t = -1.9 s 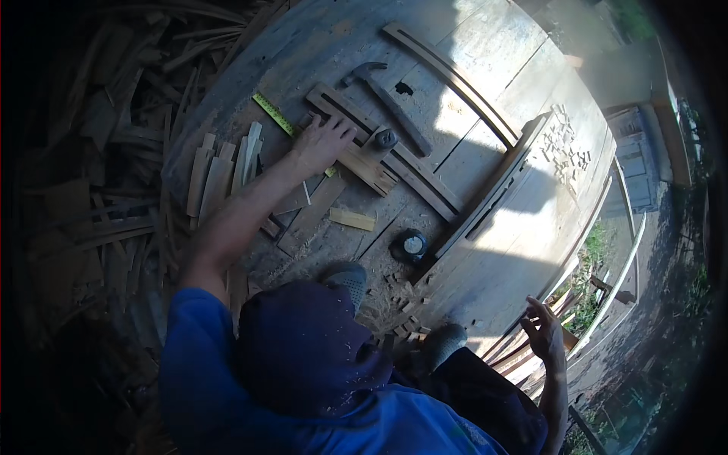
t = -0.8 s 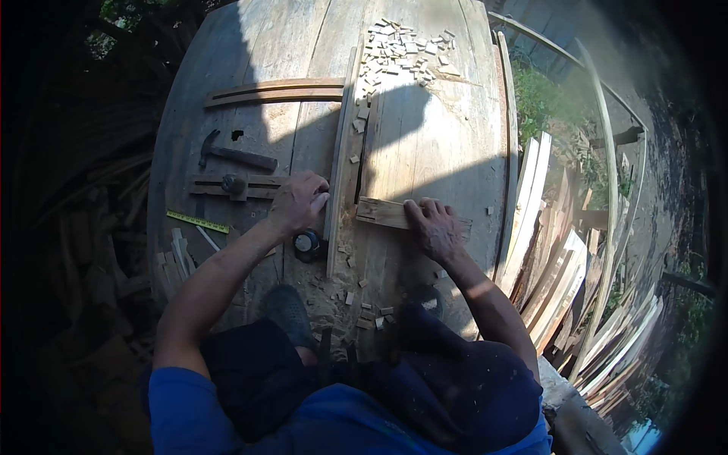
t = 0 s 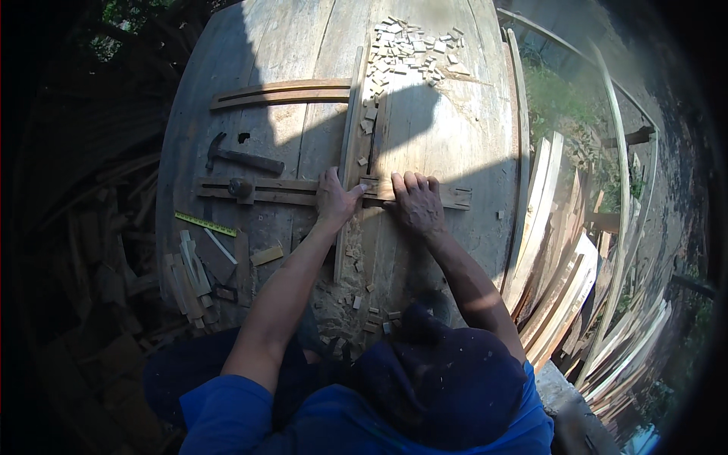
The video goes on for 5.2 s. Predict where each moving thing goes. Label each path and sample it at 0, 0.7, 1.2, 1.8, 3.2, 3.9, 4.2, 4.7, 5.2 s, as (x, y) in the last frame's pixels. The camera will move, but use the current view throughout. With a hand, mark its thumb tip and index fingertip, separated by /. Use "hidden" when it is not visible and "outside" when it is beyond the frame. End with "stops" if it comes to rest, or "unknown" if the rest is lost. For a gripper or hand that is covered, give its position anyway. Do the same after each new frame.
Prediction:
short notched wooden block: (415, 192) (415, 181) (415, 177) (415, 165) (449, 175) (425, 213) (415, 193) (415, 172) (416, 159)
left hand: (364, 187)/(335, 169) (363, 176)/(331, 165) (362, 171)/(330, 160) (348, 150)/(329, 154) (321, 167)/(317, 172) (327, 166)/(323, 169) stops
right hand: (388, 204)/(394, 174) (385, 194)/(395, 165) (384, 189)/(396, 159) (386, 177)/(398, 148) (424, 173)/(436, 156) (410, 222)/(406, 193) (396, 204)/(399, 174) (394, 185)/(400, 152) (396, 171)/(401, 139)

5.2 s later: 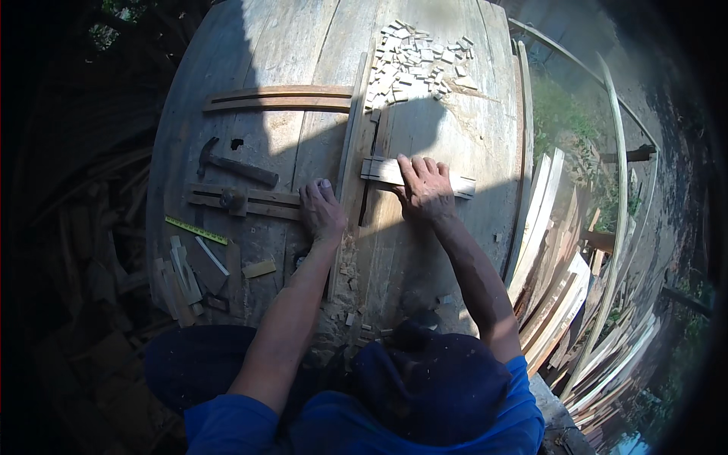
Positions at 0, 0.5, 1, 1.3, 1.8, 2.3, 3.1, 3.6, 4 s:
short notched wooden block: (417, 177) (434, 148) (424, 224) (425, 222) (407, 218) (402, 212) (407, 193) (409, 180) (411, 170)
left hand: (326, 180)/(322, 182) (324, 180)/(321, 182) (328, 178)/(322, 177) (351, 206)/(347, 190) (343, 219)/(348, 198) (349, 217)/(330, 184) (356, 194)/(357, 183) (355, 182)/(359, 171) (358, 168)/(358, 165)
right hand: (396, 188)/(403, 156) (413, 150)/(428, 128) (411, 224)/(406, 201) (424, 224)/(420, 209) (400, 223)/(398, 209) (401, 219)/(394, 192) (391, 205)/(399, 173) (400, 186)/(402, 160) (398, 181)/(403, 151)

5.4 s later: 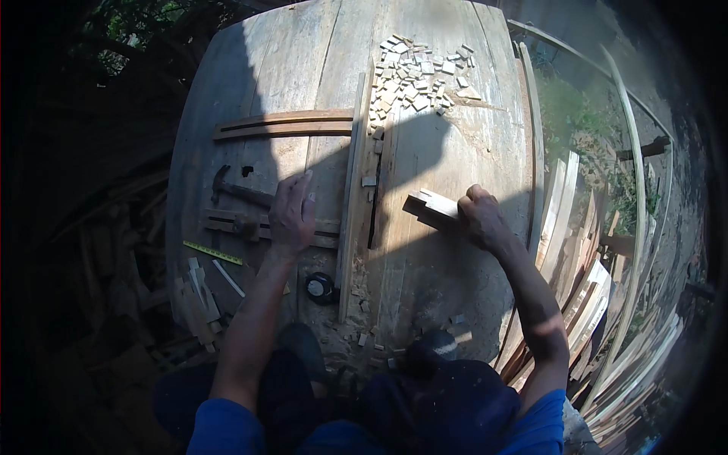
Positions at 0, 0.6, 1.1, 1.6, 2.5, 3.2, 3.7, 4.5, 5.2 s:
short notched wooden block: (461, 214) (412, 246) (414, 224) (416, 209) (418, 190) (421, 146) (459, 171) (464, 196) (466, 199)
left hand: (311, 196)/(309, 170) (360, 259)/(359, 236) (356, 233)/(361, 216) (356, 223)/(362, 205) (356, 201)/(364, 185) (358, 161)/(367, 145) (322, 246)/(328, 216) stops
right hand: (465, 215)/(458, 201) (406, 252)/(399, 226) (404, 231)/(399, 204) (405, 215)/(402, 190) (410, 197)/(404, 171) (415, 153)/(406, 128) (443, 175)/(459, 146) (448, 201)/(464, 171) (451, 202)/(462, 172)

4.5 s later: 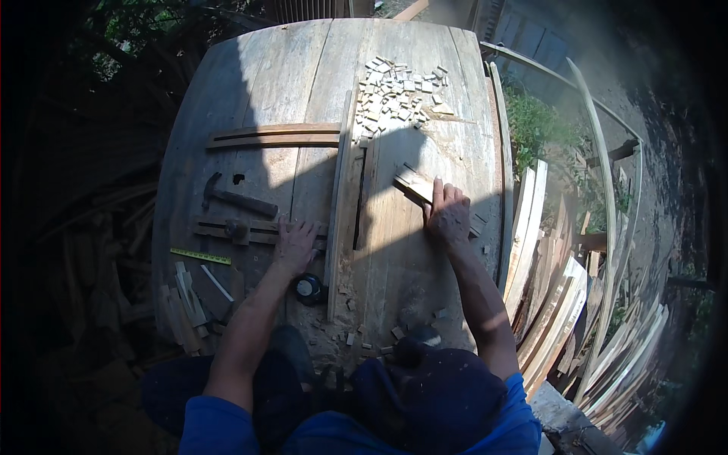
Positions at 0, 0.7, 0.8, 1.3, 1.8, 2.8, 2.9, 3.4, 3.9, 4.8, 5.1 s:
short notched wooden block: (440, 201) (443, 204) (437, 209) (412, 246) (403, 225) (406, 197) (411, 215) (398, 239) (400, 213) (403, 201) (398, 263)
left hand: (313, 253)/(316, 224) (312, 253)/(316, 225) (311, 252)/(313, 224) (317, 251)/(319, 224) (343, 220)/(340, 211) (353, 190)/(350, 187) (359, 213)/(357, 208) (344, 242)/(345, 233) (346, 211)/(346, 207) (351, 197)/(349, 194) (341, 275)/(345, 263)
right hand: (425, 206)/(439, 178) (428, 208)/(438, 180) (424, 216)/(429, 193) (409, 249)/(405, 237) (402, 229)/(399, 216) (405, 199)/(400, 188) (409, 216)/(403, 205) (392, 244)/(386, 229) (393, 216)/(393, 209) (398, 206)/(394, 194) (387, 273)/(385, 255)

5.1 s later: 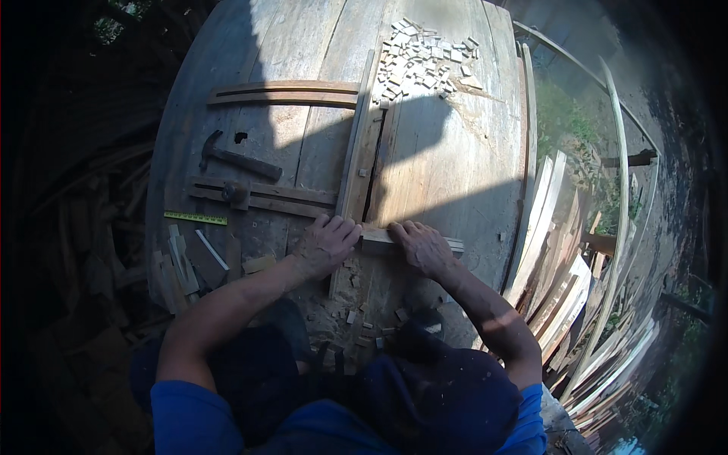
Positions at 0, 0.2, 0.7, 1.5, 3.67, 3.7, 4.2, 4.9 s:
short notched wooden block: (411, 240) (412, 248) (419, 237) (422, 188) (418, 189) (418, 189) (420, 177) (415, 195)
left hand: (348, 248)/(354, 235) (356, 256)/(364, 238) (359, 229)/(362, 222) (318, 199)/(318, 191) (358, 181)/(356, 180) (358, 180)/(356, 180) (360, 169)/(359, 165) (355, 184)/(353, 184)
right hand: (398, 249)/(396, 230) (400, 258)/(400, 232) (413, 238)/(410, 222) (415, 191)/(418, 183) (409, 189)/(410, 184) (409, 188)/(410, 183) (418, 181)/(409, 166) (409, 198)/(407, 185)

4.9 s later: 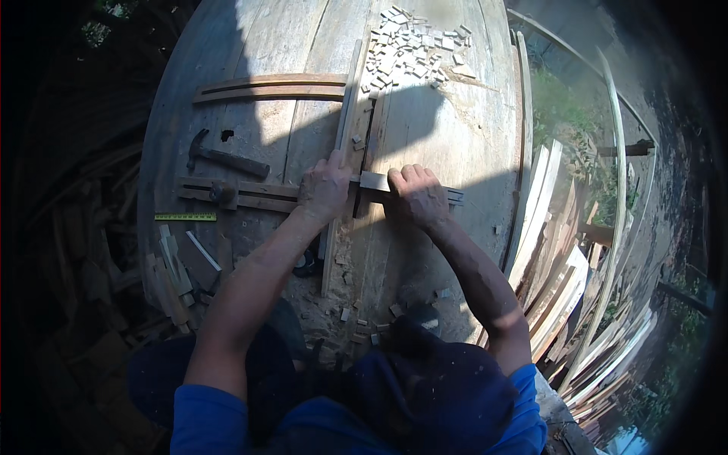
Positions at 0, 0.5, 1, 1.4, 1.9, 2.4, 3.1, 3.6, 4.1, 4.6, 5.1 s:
short notched wooden block: (406, 188) (447, 219) (442, 236) (416, 200) (411, 179) (415, 165) (443, 132) (414, 231) (406, 195) (407, 176) (409, 164)
left hand: (344, 178)/(342, 178) (357, 257)/(352, 250) (314, 183)/(312, 178) (305, 172)/(299, 168) stops
right hand: (400, 191)/(397, 178) (449, 205)/(475, 181) (438, 244)/(427, 226) (396, 208)/(400, 179) (383, 194)/(394, 159) (384, 178)/(397, 145) (419, 127)/(434, 103) (403, 233)/(400, 206) (391, 209)/(398, 176) (391, 190)/(398, 156) (395, 175)/(399, 144)

